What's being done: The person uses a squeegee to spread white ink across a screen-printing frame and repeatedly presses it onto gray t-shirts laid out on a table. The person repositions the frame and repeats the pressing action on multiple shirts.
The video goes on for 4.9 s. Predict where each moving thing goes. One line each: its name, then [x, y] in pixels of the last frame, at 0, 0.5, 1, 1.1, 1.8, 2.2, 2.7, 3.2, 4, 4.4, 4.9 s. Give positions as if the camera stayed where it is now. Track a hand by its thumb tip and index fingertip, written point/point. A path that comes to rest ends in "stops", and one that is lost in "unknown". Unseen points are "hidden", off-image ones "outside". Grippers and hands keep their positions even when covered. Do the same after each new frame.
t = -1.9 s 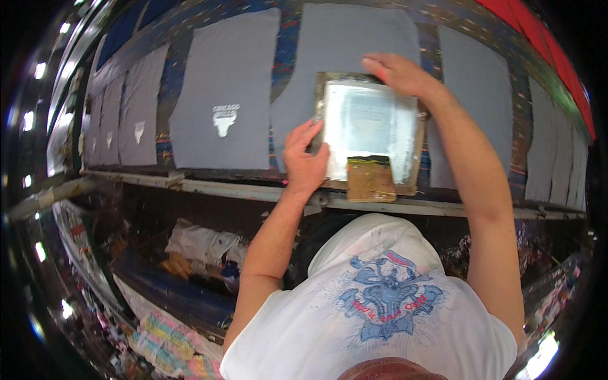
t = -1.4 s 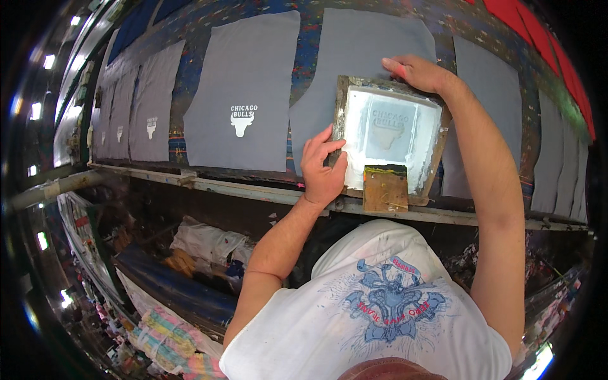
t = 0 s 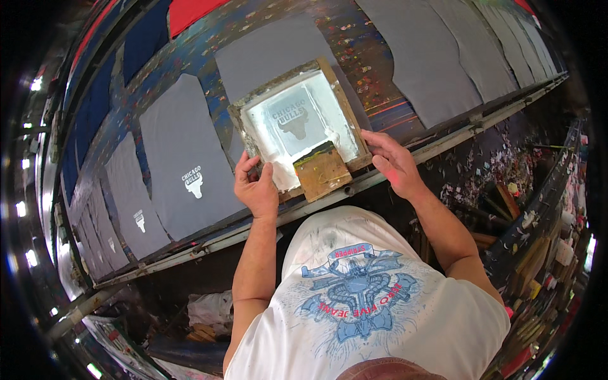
wooden screen-printing frame: [299, 129] [301, 130] [304, 130] [305, 129] [310, 128] [315, 125] [316, 125] [317, 122] [323, 122] [326, 120] [310, 111]
wooden squeegee: [322, 172] [324, 173] [327, 170] [329, 169] [335, 152] [304, 98] [313, 119] [333, 158] [345, 159] [350, 162] [333, 161]
left hand: [267, 164]/[255, 157] [267, 165]/[243, 152] [272, 162]/[250, 148] [275, 160]/[253, 146] [285, 154]/[275, 136] [284, 154]/[274, 136] [283, 152]/[276, 136] [282, 150]/[275, 136] [292, 153]/[277, 138] [297, 155]/[281, 143] [275, 155]/[253, 146]
right hand: [370, 158]/[361, 132] [373, 165]/[362, 142] [367, 164]/[363, 138] [364, 174]/[357, 150] [352, 147]/[333, 143] [318, 93]/[298, 89] [328, 118]/[308, 118] [351, 166]/[331, 160] [290, 75]/[293, 67] [278, 62]/[298, 66] [363, 47]/[355, 37]

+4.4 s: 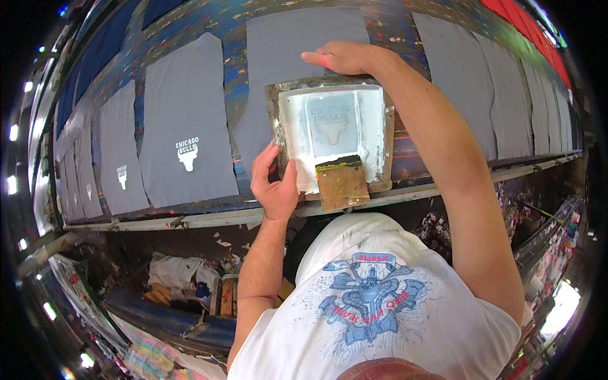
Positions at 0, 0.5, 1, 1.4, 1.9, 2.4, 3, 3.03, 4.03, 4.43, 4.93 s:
wooden screen-printing frame: [331, 135] [317, 119] [428, 103] [473, 122] [474, 124] [471, 125] [472, 127] [473, 127] [469, 127] [469, 125] [466, 123]
wooden squeegee: [342, 184] [324, 179] [423, 155] [464, 159] [463, 159] [462, 157] [470, 153] [471, 153] [460, 115] [464, 140] [466, 160]
left hand: [290, 162]/[277, 146] [268, 156]/[247, 141] [368, 128]/[351, 103] [434, 135]/[434, 121] [436, 137]/[436, 127] [435, 135]/[433, 121] [449, 133]/[451, 117] [449, 132]/[452, 116] [445, 134]/[445, 119] stops
right hand: [301, 59]/[319, 67] [398, 76]/[393, 62] [475, 158]/[472, 134] [506, 161]/[501, 146] [505, 163]/[500, 148] [502, 160]/[500, 145] [493, 163]/[488, 153] [493, 160]/[488, 151] [485, 123]/[477, 116] [488, 147]/[481, 140] [490, 175]/[489, 161]

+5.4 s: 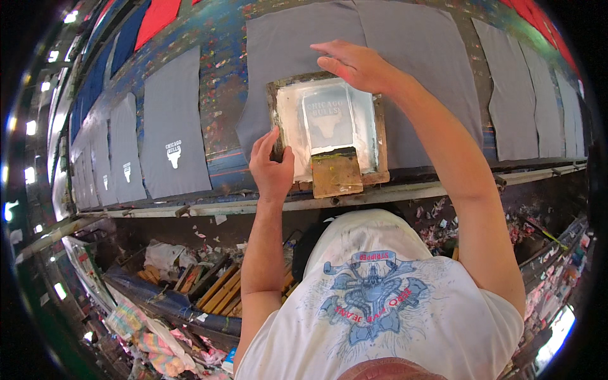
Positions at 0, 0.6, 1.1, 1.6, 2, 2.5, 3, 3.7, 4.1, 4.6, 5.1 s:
wooden screen-printing frame: [329, 128] [329, 128] [330, 110] [440, 116] [444, 118] [428, 118] [440, 120] [442, 123] [441, 121] [433, 118] [429, 123]
wooden squeegee: [336, 172] [341, 179] [340, 167] [438, 163] [443, 163] [450, 161] [452, 142] [443, 110] [451, 154] [455, 164] [455, 164]
left hand: [286, 149]/[277, 129] [288, 155]/[275, 141] [284, 140]/[267, 124] [385, 132]/[380, 113] [387, 135]/[381, 118] [393, 132]/[388, 110] [399, 132]/[401, 111] [403, 133]/[401, 116] [403, 133]/[402, 117] [403, 130]/[398, 112] [394, 135]/[389, 117]
right hand: [319, 63]/[314, 48] [305, 43]/[313, 47] [415, 166]/[415, 135] [478, 178]/[481, 152] [483, 183]/[483, 158] [461, 185]/[461, 168] [467, 147]/[457, 138] [459, 115]/[445, 107] [461, 165]/[450, 153] [479, 159]/[481, 138] [442, 72]/[433, 62]

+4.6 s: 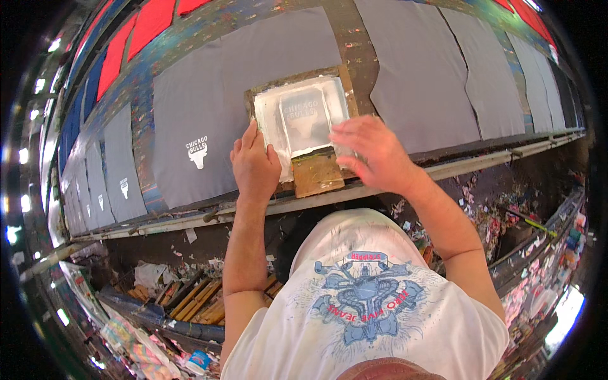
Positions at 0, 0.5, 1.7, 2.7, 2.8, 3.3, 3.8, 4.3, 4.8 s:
wooden screen-printing frame: [304, 127] [305, 132] [330, 104] [448, 105] [449, 104] [445, 105] [450, 107] stops
wooden squeegee: [317, 172] [317, 172] [342, 161] [454, 147] [455, 147] [453, 146] [467, 133] [464, 123] [460, 102]
left hand: [266, 148]/[259, 132] [265, 154]/[254, 138] [279, 138]/[261, 122] [406, 131]/[404, 118] [407, 131]/[405, 118] [407, 129]/[401, 112] [419, 122]/[418, 102] [419, 123]/[419, 106] [418, 120]/[416, 109]
right hand: [341, 162]/[333, 138] [292, 79]/[296, 70] [409, 144]/[401, 118] [489, 148]/[483, 127] [489, 148]/[483, 127] [481, 145]/[481, 126] [477, 138]/[469, 130] [477, 131]/[470, 122] [470, 104]/[462, 96]

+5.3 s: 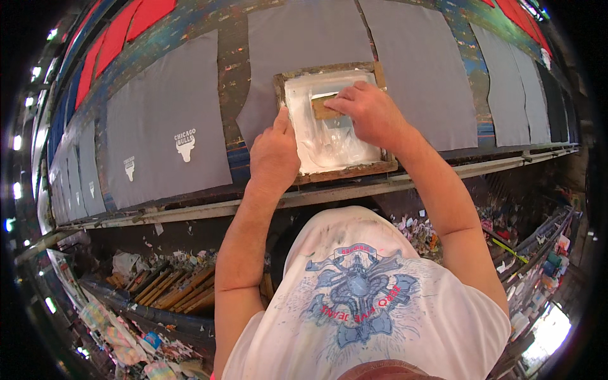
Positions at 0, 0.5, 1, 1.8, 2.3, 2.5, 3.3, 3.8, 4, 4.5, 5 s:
wooden screen-printing frame: [335, 122] [334, 120] [337, 120] [345, 112] [344, 111] [343, 108] [350, 111] [379, 115] stops
wooden squeegee: [332, 106] [343, 159] [351, 164] [351, 164] [353, 168] [351, 167] [367, 164] [392, 165] [392, 165] [393, 164] [402, 163]
left hand: [286, 144]/[286, 125] [286, 143]/[285, 123] [297, 138]/[287, 120] [307, 138]/[296, 120] [309, 144]/[298, 133] [303, 145]/[291, 133] [303, 142]/[289, 130] [331, 139]/[321, 125] [333, 139]/[320, 119] [329, 137]/[307, 115] [339, 139]/[322, 112]
right hand: [352, 113]/[332, 104] [355, 173]/[341, 159] [363, 101]/[355, 79] [319, 52]/[333, 56] [317, 43]/[334, 50] [327, 29]/[333, 35] [416, 159]/[415, 130] [428, 162]/[432, 138] [426, 163]/[434, 138] [424, 164]/[432, 138] [411, 187]/[409, 168]

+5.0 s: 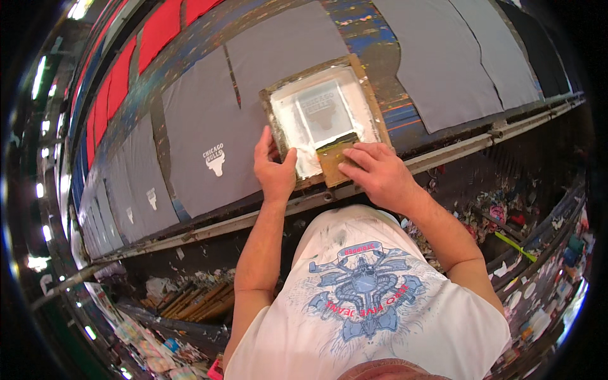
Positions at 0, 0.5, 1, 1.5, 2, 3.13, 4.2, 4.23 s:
wooden squeegee: [339, 160] [344, 159] [324, 115] [310, 90] [341, 156] [340, 162] [345, 169] [342, 169]
left hand: [292, 150]/[273, 130] [293, 149]/[286, 131] [293, 150]/[287, 132] [293, 147]/[287, 131] [295, 148]/[289, 130] [295, 150]/[280, 132] [289, 156]/[279, 154] [287, 157]/[276, 155]
right hand: [357, 180]/[346, 163] [361, 168]/[342, 157] [342, 124]/[320, 115] [329, 87]/[307, 83] [359, 153]/[335, 152] [348, 183]/[337, 163] [286, 28]/[298, 37] [287, 17]/[295, 28]

